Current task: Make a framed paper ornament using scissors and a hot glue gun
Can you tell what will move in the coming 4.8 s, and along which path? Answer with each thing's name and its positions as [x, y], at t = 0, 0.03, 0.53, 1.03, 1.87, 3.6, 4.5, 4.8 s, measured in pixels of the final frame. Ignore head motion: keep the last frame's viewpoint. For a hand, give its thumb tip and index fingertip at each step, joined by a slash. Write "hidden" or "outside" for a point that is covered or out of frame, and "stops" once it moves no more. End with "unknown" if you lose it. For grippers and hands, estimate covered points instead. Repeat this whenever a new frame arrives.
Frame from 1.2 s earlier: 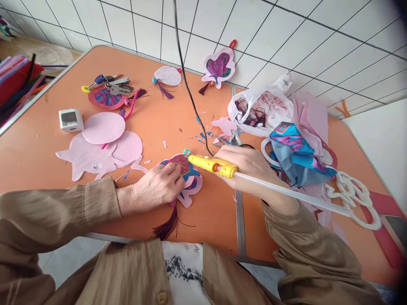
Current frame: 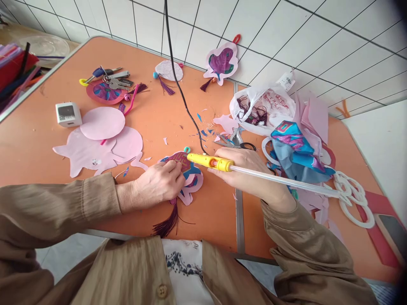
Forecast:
yellow hot glue gun: [210, 162] [211, 163] [208, 165] [209, 162] [203, 163] hidden [136, 87] [159, 89]
right hand: [211, 164]/[224, 169] [210, 165]/[224, 169] [210, 166]/[226, 171] [205, 166]/[223, 168] [203, 168]/[217, 171] unknown

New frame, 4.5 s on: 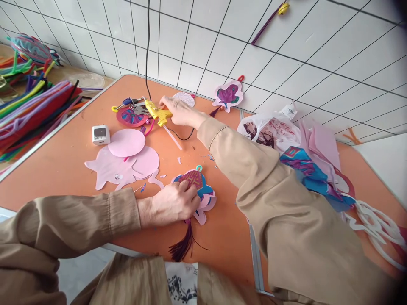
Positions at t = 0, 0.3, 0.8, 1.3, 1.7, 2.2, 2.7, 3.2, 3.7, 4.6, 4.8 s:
yellow hot glue gun: [158, 113] [175, 114] [177, 113] stops
left hand: [193, 200]/[190, 201] [194, 199]/[189, 202] [192, 198]/[188, 200] [199, 190]/[196, 189] [199, 184]/[198, 182] [189, 168]/[186, 172] [185, 179]/[184, 178] [188, 180]/[188, 182] [192, 180]/[191, 184] [194, 170]/[192, 174] [196, 170]/[192, 175]
right hand: [176, 116]/[162, 108] [185, 120]/[179, 110] [193, 126]/[187, 119] [213, 186]/[208, 184] [208, 188]/[209, 192] [205, 181]/[207, 185] [198, 184]/[204, 183] [205, 183]/[207, 188] [209, 186]/[211, 190] [211, 179]/[213, 185] [213, 178]/[213, 183]

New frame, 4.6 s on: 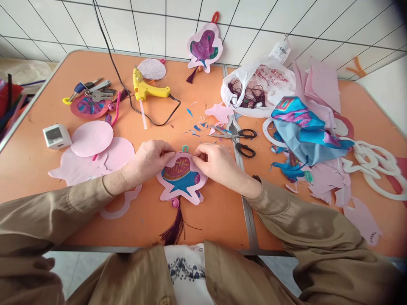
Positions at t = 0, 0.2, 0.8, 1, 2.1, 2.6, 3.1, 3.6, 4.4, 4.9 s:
left hand: [173, 153]/[173, 157] [175, 152]/[174, 158] [175, 155]/[176, 159] [175, 156]/[177, 160] [175, 157]/[178, 159] [175, 160]/[179, 159] [176, 158]/[179, 158] [177, 158]/[179, 158] [180, 157]/[180, 157] [181, 154]/[173, 164]
right hand: [195, 158]/[197, 163] [196, 156]/[197, 162] [196, 155]/[197, 161] [196, 156]/[197, 162] [196, 157]/[200, 162] [195, 158]/[199, 163] [196, 159]/[198, 162] [191, 158]/[191, 159] [191, 156]/[195, 162] [189, 156]/[193, 162]

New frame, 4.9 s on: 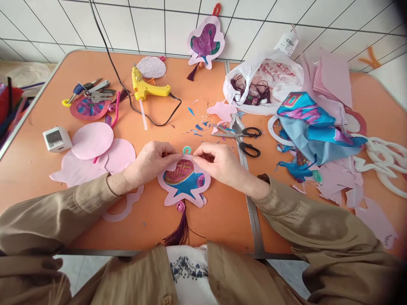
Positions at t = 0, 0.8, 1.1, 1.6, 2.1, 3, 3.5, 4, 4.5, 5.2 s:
pink-framed blue ornament with tassel and green loop: [184, 179] [186, 179] [188, 179] [188, 180] [188, 181] [189, 176] [189, 174] [189, 171] [189, 168] [190, 164]
left hand: [183, 155]/[175, 165] [187, 156]/[180, 164] [190, 153]/[176, 165] [192, 155]/[175, 165] [194, 154]/[181, 165] [189, 155]/[174, 167] [190, 154]/[174, 165] [186, 142]/[174, 160] [185, 149]/[173, 162] [187, 157]/[172, 163]
right hand: [190, 157]/[195, 164] [189, 157]/[196, 164] [192, 156]/[200, 164] [189, 154]/[199, 163] [190, 155]/[203, 163] [195, 148]/[207, 160] [198, 147]/[214, 161] [199, 149]/[216, 161] stops

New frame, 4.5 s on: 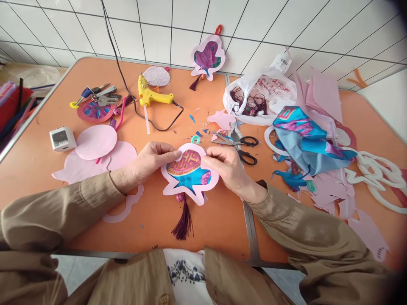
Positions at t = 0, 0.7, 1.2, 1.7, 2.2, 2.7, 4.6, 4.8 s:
pink-framed blue ornament with tassel and green loop: [189, 172] [190, 168] [191, 179] [190, 178] [189, 177] [190, 176] [192, 178] [192, 180]
left hand: [186, 153]/[174, 165] [188, 162]/[173, 167] [191, 169]/[172, 170] [190, 169]/[171, 170] [191, 167]/[177, 171] [191, 165]/[179, 170] [192, 170]/[182, 171] [192, 170]/[182, 172]
right hand: [201, 156]/[218, 166] [202, 156]/[217, 167] [196, 154]/[204, 165] [196, 154]/[204, 164] [199, 153]/[216, 163] [204, 151]/[194, 151] unknown

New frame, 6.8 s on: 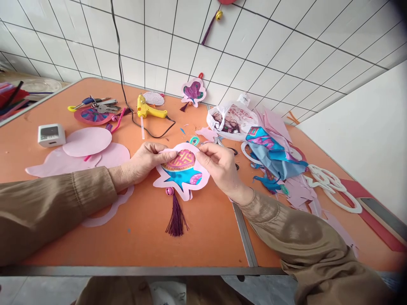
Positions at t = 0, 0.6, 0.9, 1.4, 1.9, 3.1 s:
pink-framed blue ornament with tassel and green loop: [182, 169] [175, 178] [176, 177] [174, 176] [175, 177] [175, 171]
left hand: [180, 153]/[171, 165] [185, 149]/[165, 165] [183, 155]/[171, 165] [181, 158]/[172, 164] [187, 163]/[182, 168] [181, 151]/[170, 162]
right hand: [196, 151]/[201, 164] [190, 156]/[194, 169] [186, 161]/[195, 172] [188, 163]/[196, 173] [189, 165]/[191, 169] [192, 161]/[192, 163]

